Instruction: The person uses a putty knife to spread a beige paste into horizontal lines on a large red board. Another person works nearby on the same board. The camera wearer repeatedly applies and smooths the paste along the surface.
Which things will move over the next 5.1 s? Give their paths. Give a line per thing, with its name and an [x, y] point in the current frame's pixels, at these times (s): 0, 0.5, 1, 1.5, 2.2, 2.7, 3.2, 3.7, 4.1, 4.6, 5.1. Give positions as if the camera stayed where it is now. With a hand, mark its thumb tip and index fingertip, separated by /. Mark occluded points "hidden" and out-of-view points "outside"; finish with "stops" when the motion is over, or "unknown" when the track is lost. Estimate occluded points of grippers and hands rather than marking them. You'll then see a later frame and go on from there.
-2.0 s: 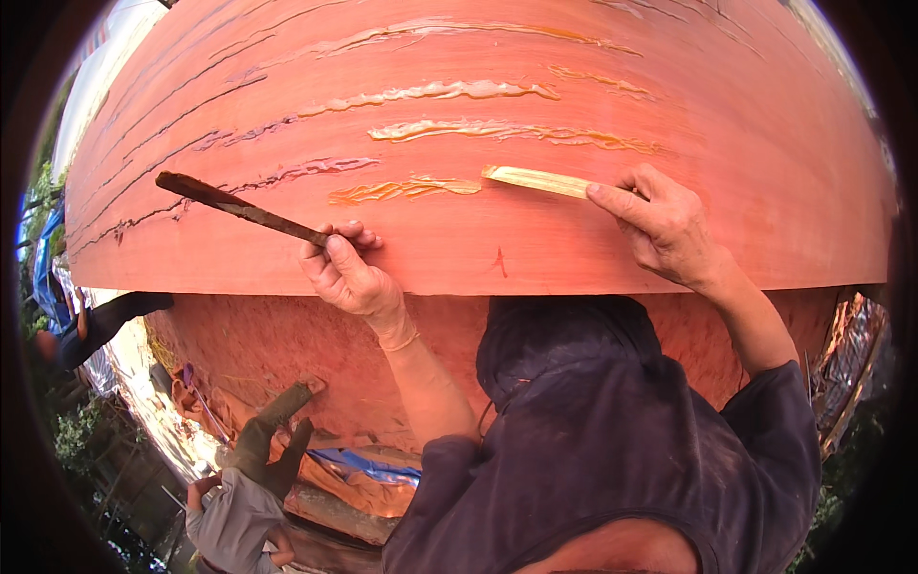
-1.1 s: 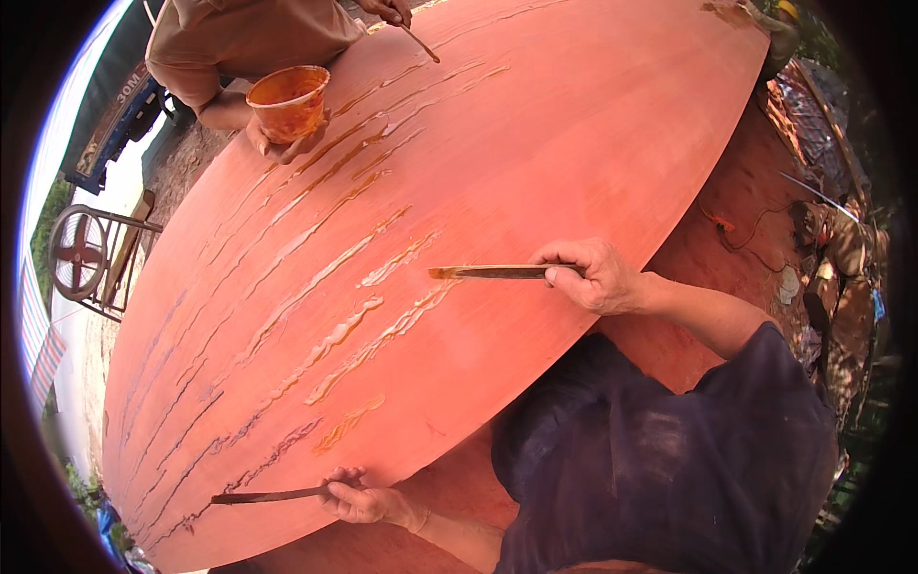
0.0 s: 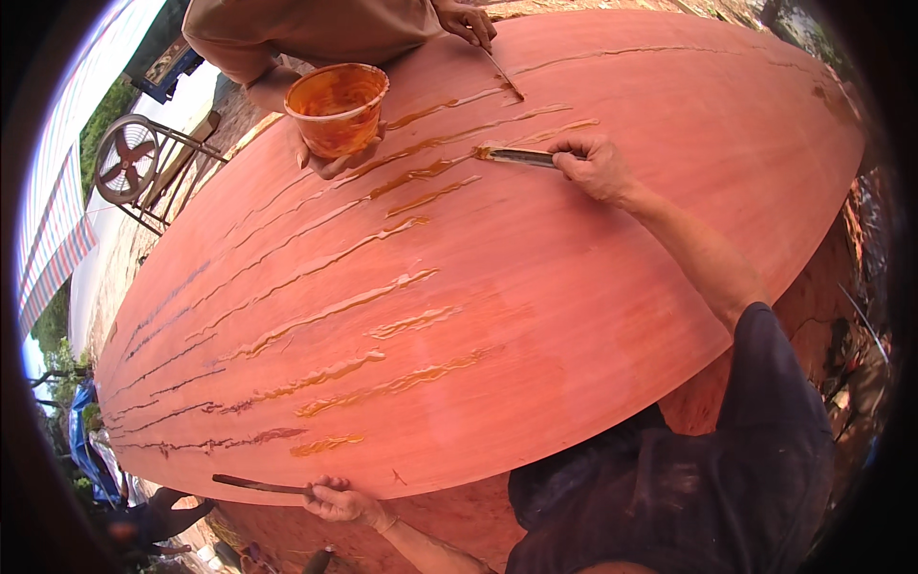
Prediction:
dark stained wooden spatula: [267, 486] [267, 487] [259, 485] [259, 478] [260, 468] stops
pale bamboo spatula: [522, 156] [498, 165] [452, 169] [491, 342] [407, 401] [421, 406] [411, 409] [409, 408] [381, 408] [392, 394] [441, 390]
right hand: [557, 157]/[550, 154] [532, 160]/[524, 157] [488, 164]/[485, 166] [535, 321]/[530, 321] [441, 387]/[425, 382] [471, 392]/[438, 402] [460, 391]/[436, 402] [461, 386]/[435, 400] [418, 374]/[401, 383] [423, 351]/[408, 366] [496, 368]/[469, 378]

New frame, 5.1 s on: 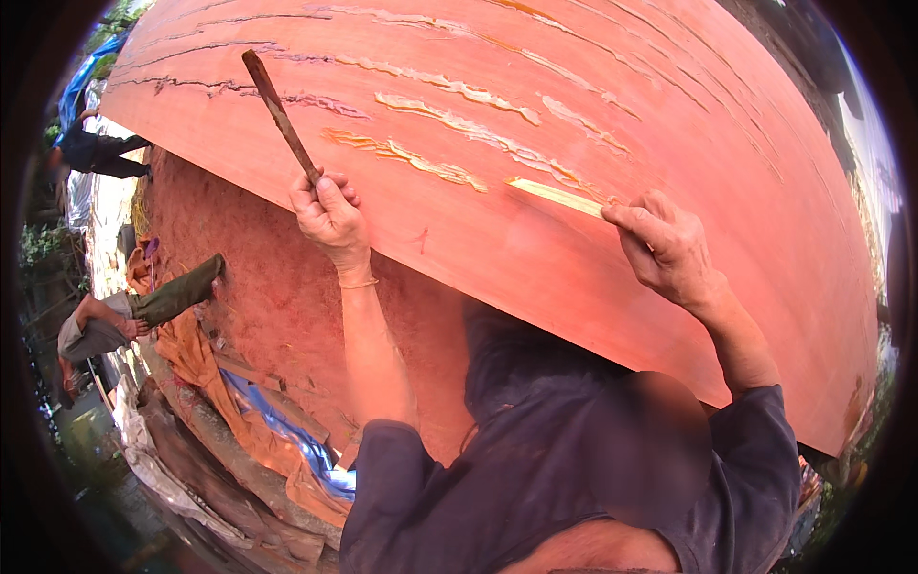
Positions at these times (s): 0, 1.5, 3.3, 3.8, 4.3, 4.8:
dark stained wooden spatula: [283, 121] [268, 137] [281, 138] [276, 134] [273, 127] [268, 126]
pale bamboo spatula: [562, 198] [544, 261] [450, 153] [532, 193] [480, 148] [526, 176]
right hand: [625, 228]/[605, 211] [554, 309]/[554, 281] [523, 176]/[492, 159] [607, 224]/[580, 212] [534, 162]/[524, 151] [581, 183]/[570, 171]

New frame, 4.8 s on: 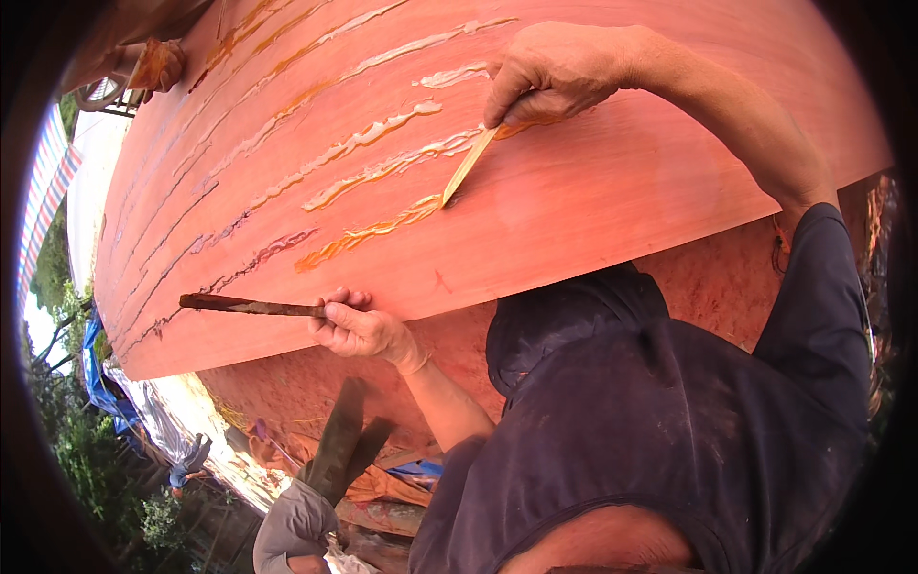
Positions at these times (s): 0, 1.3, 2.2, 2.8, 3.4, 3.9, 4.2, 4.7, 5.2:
dark stained wooden spatula: [254, 306] [261, 300] [262, 300] [271, 298] [255, 318] [251, 314] [255, 317] [260, 317] [263, 320]
pale bamboo spatula: [469, 162] [573, 179] [596, 163] [663, 126] outside outside outside outside outside
left hand: [324, 305]/[317, 298] [326, 303]/[321, 293] [327, 302]/[322, 292] [327, 306]/[325, 294] [312, 320]/[308, 311] [319, 307]/[309, 310] [315, 321]/[310, 312] stops
right hand: [517, 125]/[500, 123] [633, 189]/[620, 178] [644, 171]/[648, 179] [713, 147]/[702, 148] [742, 16]/[733, 14] [737, 17]/[731, 17] [725, 15]/[720, 15] outside [647, 0]/outside

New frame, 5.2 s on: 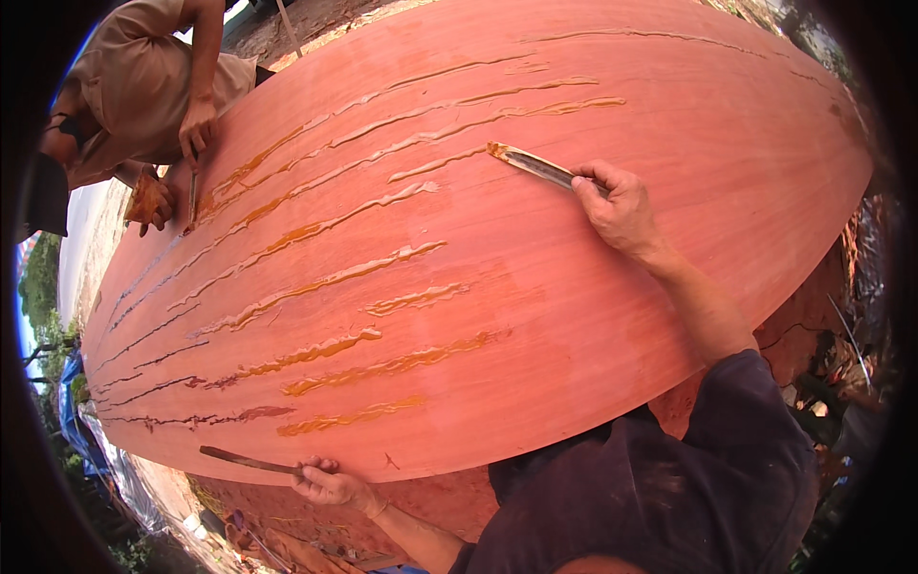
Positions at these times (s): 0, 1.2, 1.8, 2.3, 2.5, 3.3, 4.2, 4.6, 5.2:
pale bamboo spatula: [538, 166] [482, 177] [444, 185] [489, 234] [542, 326] [470, 375] [487, 377] [475, 383] [477, 404]
right hand: [580, 180]/[575, 175] [525, 186]/[521, 178] [484, 190]/[481, 182] [549, 233]/[540, 235] [583, 302]/[576, 304] [527, 364]/[511, 361] [560, 363]/[535, 364] [545, 373]/[521, 372] [525, 446]/[505, 429]

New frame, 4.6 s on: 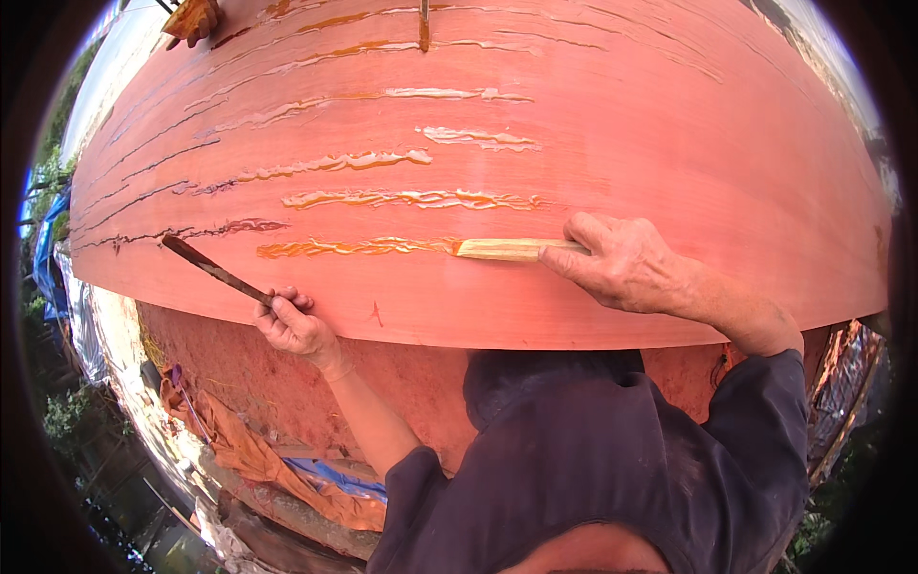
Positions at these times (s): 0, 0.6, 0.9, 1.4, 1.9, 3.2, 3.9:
dark stained wooden spatula: [219, 273] [209, 264] [211, 259] [211, 255] [213, 255] [219, 267] [222, 275]
pale bamboo spatula: [512, 250] [498, 280] [458, 299] [495, 286] [552, 302] [571, 268] [539, 255]
right hand: [587, 266]/[567, 254] [529, 346]/[522, 315] [486, 363]/[475, 331] [516, 355]/[517, 318] [558, 356]/[564, 326] [597, 317]/[595, 292] [570, 294]/[563, 272]

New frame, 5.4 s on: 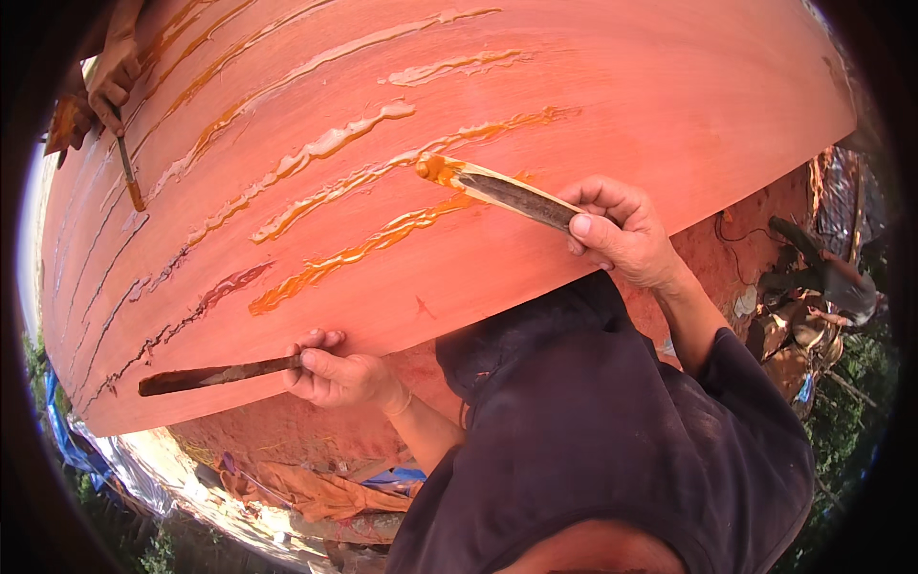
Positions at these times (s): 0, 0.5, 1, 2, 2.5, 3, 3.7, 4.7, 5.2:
dark stained wooden spatula: [222, 375] [213, 363] [210, 362] [207, 357] [204, 349] [212, 353] [224, 362] stops
pale bamboo spatula: [509, 194] [592, 205] [571, 204] [577, 211] [604, 213] [604, 206] [524, 226] [483, 225] [471, 211]
left hand: [298, 354]/[293, 342] [290, 351]/[283, 337] [288, 351]/[280, 339] [285, 349]/[277, 334] [279, 343]/[269, 326] [287, 349]/[281, 334] [301, 350]/[292, 338] stops
right hand: [574, 221]/[551, 208] [643, 225]/[625, 227] [625, 237]/[624, 219] [617, 255]/[621, 238] [627, 256]/[635, 242] [634, 254]/[643, 237] [579, 248]/[561, 229] [538, 240]/[516, 221] [534, 217]/[512, 201]

